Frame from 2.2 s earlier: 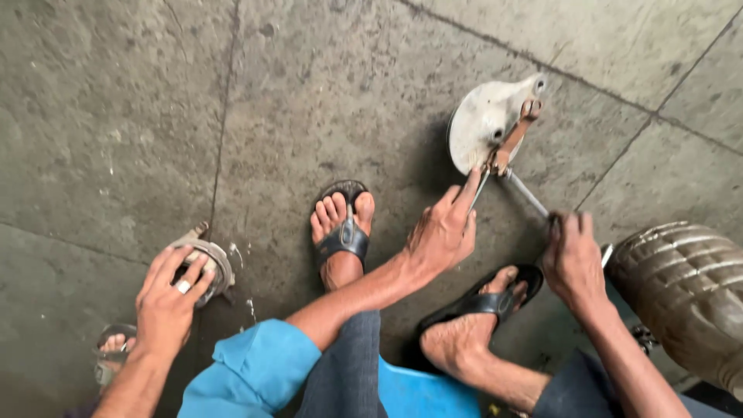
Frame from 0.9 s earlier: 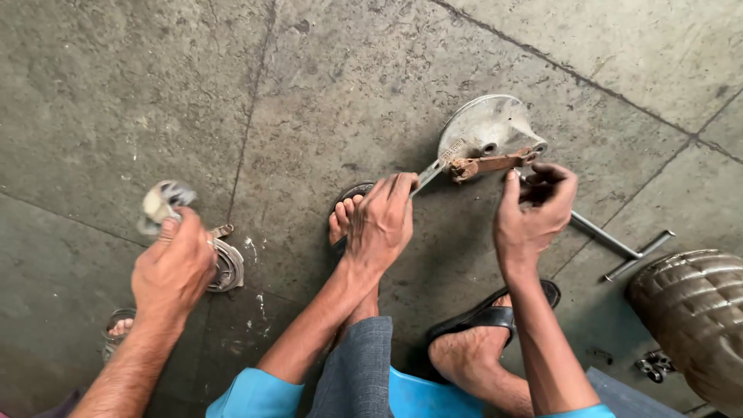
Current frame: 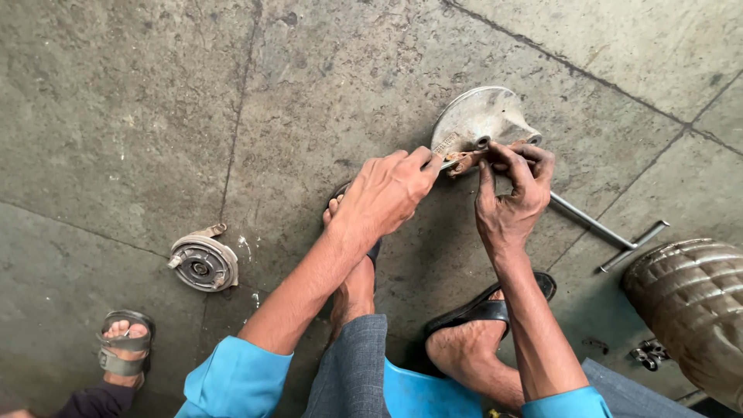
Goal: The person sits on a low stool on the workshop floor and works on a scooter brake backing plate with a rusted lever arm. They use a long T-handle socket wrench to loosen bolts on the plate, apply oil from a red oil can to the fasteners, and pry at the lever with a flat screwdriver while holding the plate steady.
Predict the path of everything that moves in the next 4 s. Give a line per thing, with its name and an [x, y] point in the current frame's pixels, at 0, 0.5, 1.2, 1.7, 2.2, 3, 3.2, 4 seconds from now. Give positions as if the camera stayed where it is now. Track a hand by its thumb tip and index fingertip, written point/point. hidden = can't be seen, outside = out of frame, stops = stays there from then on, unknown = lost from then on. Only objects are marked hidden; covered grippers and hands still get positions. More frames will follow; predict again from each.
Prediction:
grey brake backing plate with rusted lever: [481, 125] [479, 131] [479, 126] [479, 123] [468, 118] [444, 108] [447, 111] [450, 115]
long T-handle socket wrench: [586, 219] [566, 214] [565, 249] [518, 267] [510, 260] [557, 242] [550, 246] [534, 242]
small flat steel spanner: [442, 167] [447, 167] [441, 168] [439, 164] [437, 160] [406, 180] [408, 181] [412, 167]
left hand: [408, 190]/[428, 161] [436, 179]/[440, 154] [441, 154]/[421, 142] [441, 147]/[424, 139] [432, 145]/[420, 146] [408, 144]/[413, 150] [410, 144]/[411, 154] [414, 143]/[413, 156]
right hand: [485, 164]/[493, 146] [572, 237]/[601, 223] [599, 325]/[576, 293] [550, 342]/[547, 315] [562, 335]/[557, 317] [653, 308]/[641, 283] [632, 297]/[623, 279] [619, 289]/[590, 271]

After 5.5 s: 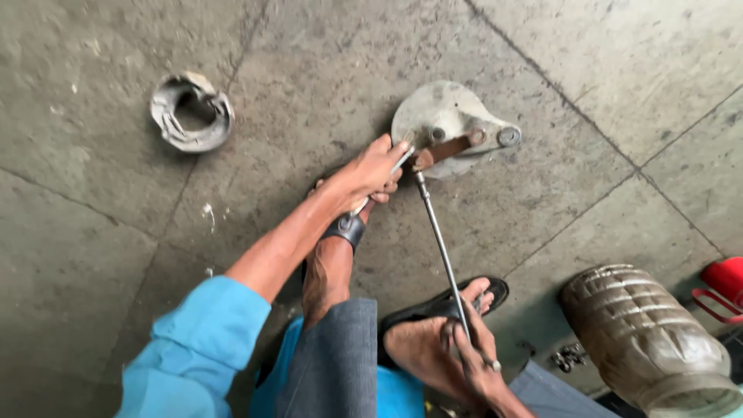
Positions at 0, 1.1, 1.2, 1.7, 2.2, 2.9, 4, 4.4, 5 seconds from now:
grey brake backing plate with rusted lever: [443, 128] [444, 136] [442, 138] [438, 133] [438, 132] [428, 156] [430, 157] [429, 144] [424, 135]
long T-handle socket wrench: [445, 257] [453, 255] [451, 255] [449, 253] [458, 243] [462, 252] [466, 252] [477, 244] [480, 240]
small flat steel spanner: [387, 176] [394, 172] [394, 173] [392, 168] [387, 185] [378, 210] [376, 212] [375, 201] [370, 180]
left hand: [407, 144]/[402, 154] [405, 150]/[394, 166] [405, 151]/[393, 166] [400, 151]/[394, 164] [396, 152]/[396, 168] [389, 173]/[396, 172] [394, 174]/[399, 181] [391, 164]/[389, 189] [374, 185]/[386, 159]
right hand: [458, 332]/[460, 299] [472, 314]/[476, 288] [472, 315]/[478, 288] [481, 319]/[481, 287] [506, 306]/[487, 305] [516, 293]/[494, 309] [520, 288]/[529, 294] [522, 321]/[579, 278] [520, 292]/[553, 276]

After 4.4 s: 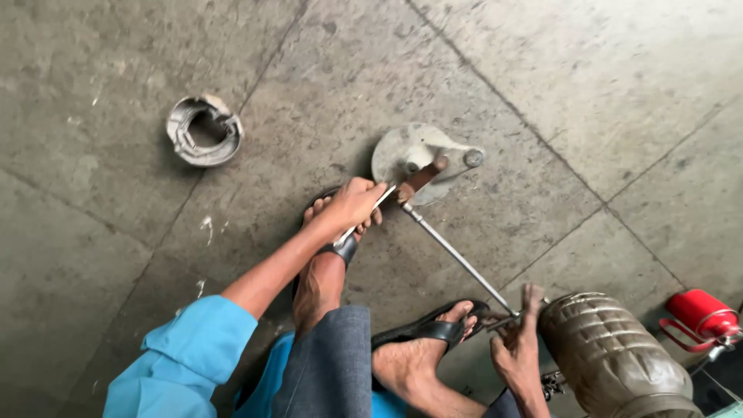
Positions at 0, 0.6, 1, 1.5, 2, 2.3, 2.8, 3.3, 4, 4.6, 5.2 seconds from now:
grey brake backing plate with rusted lever: [418, 163] [414, 154] [413, 160] [405, 162] [414, 132] [412, 144] [406, 152] [392, 167] [405, 146] [422, 121] [422, 111]
long T-handle socket wrench: [460, 259] [463, 255] [451, 258] [447, 256] [461, 238] [458, 244] [463, 242] [467, 241] [476, 225] stops
small flat steel spanner: [366, 214] [364, 192] [377, 187] [371, 188] [383, 164] [381, 171] hidden hidden hidden [389, 156] hidden
left hand: [382, 179]/[378, 204] [367, 196]/[379, 172] [373, 195]/[381, 178] [363, 209]/[363, 192] [373, 185]/[376, 178] [368, 190]/[368, 185] [364, 194]/[363, 191] [365, 202]/[363, 194] [364, 203]/[373, 189] [370, 170]/[374, 175] [380, 179]/[384, 137]
right hand: [501, 332]/[553, 291] [500, 305]/[529, 289] [500, 300]/[495, 284] [500, 303]/[496, 289] [510, 289]/[511, 283] [514, 286]/[505, 278] [527, 277]/[512, 278] [533, 254]/[515, 273] [538, 245]/[531, 263] [550, 276]/[533, 279] [540, 280]/[529, 272]

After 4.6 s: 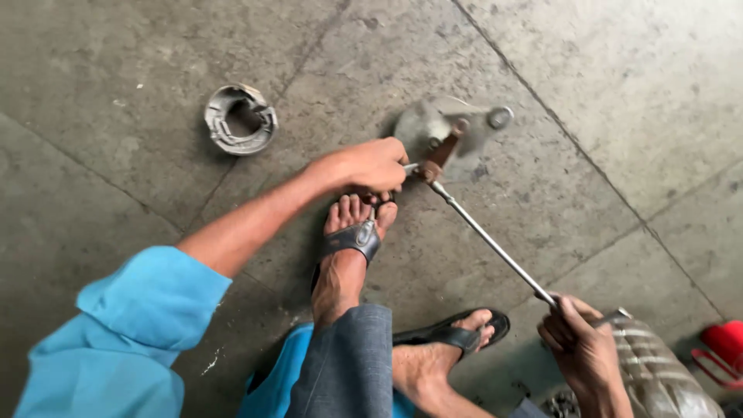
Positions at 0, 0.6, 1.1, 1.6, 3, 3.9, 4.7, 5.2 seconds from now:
grey brake backing plate with rusted lever: [442, 137] [443, 126] [438, 133] [441, 132] [446, 127] [434, 130] [380, 186] [430, 137]
long T-handle socket wrench: [497, 247] [496, 244] [485, 251] [475, 246] [456, 261] [442, 246] [421, 274] [641, 208]
small flat steel spanner: [407, 170] hidden hidden hidden hidden [382, 204] [414, 194] [430, 188]
left hand: [388, 183]/[391, 187] [398, 192]/[403, 151] [403, 197]/[409, 162] [401, 188]/[412, 161] [388, 188]/[414, 147] [385, 174]/[417, 143] [357, 239]/[375, 221] [429, 190]/[434, 177]
right hand: [564, 300]/[546, 301] [553, 303]/[542, 294] [538, 310]/[529, 296] [534, 301]/[523, 285] [498, 313]/[501, 296] [477, 290]/[483, 277] [510, 332]/[485, 320] outside/[720, 290]

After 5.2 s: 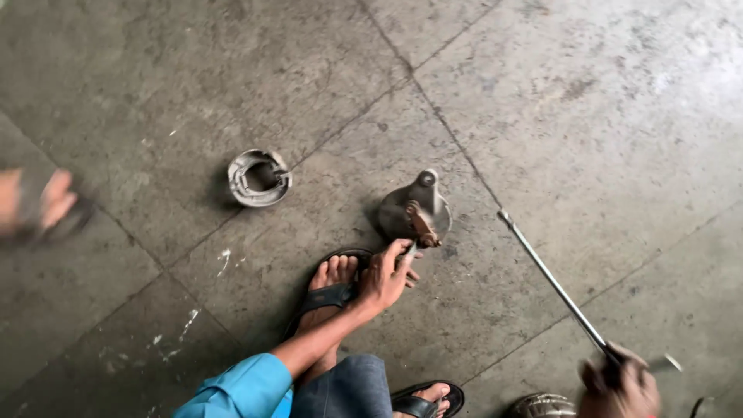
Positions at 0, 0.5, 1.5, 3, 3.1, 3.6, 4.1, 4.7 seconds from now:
grey brake backing plate with rusted lever: [414, 212] [410, 212] [423, 216] [429, 172] [426, 181] [476, 200] [499, 188] [491, 184]
long T-handle socket wrench: [560, 290] [508, 242] [508, 242] [518, 55] [474, 71] [549, 149] [570, 193] [524, 146]
small flat steel spanner: [410, 253] [404, 251] [408, 257] [413, 201] [409, 207] [444, 218] hidden hidden
left hand: [410, 254]/[413, 245] [409, 256]/[406, 241] [409, 266]/[408, 245] [420, 202]/[416, 196] [417, 210]/[415, 206] [447, 223]/[443, 220] [475, 225]/[472, 218] [463, 223]/[474, 210]
right hand: [635, 361]/[614, 357] [442, 233]/[445, 206] [434, 246]/[437, 239] [474, 141]/[490, 130] [458, 142]/[473, 133] [524, 193]/[527, 195] [548, 247]/[558, 235] [508, 200]/[521, 189]

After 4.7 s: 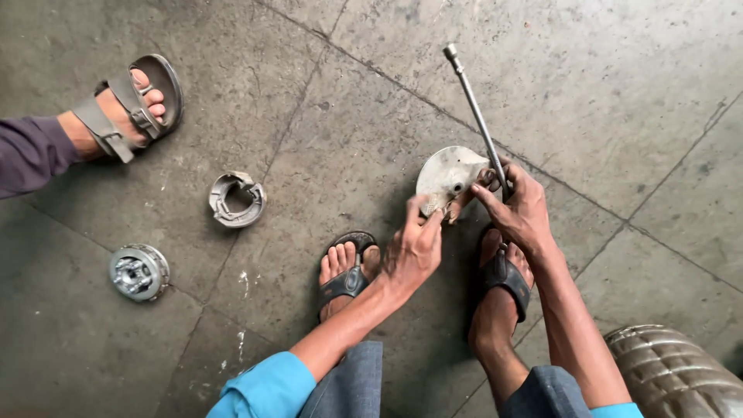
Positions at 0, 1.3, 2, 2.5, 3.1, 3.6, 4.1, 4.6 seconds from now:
grey brake backing plate with rusted lever: [453, 180] [460, 177] stops
long T-handle socket wrench: [482, 125] [476, 140] [560, 167] [570, 267] [525, 274] [521, 278] [518, 279] [529, 282]
left hand: [437, 229]/[442, 212] [474, 220]/[425, 184] [459, 206]/[433, 198] [456, 203]/[427, 194] [448, 201]/[427, 196] [444, 207]/[423, 196] [445, 205]/[427, 195] [440, 211]/[423, 199]
right hand: [478, 188]/[491, 172] [471, 174]/[505, 178] [573, 231]/[562, 222] [690, 325]/[667, 311] [590, 315]/[575, 307] [591, 324]/[566, 313] [570, 339]/[548, 316] [574, 342]/[570, 319]

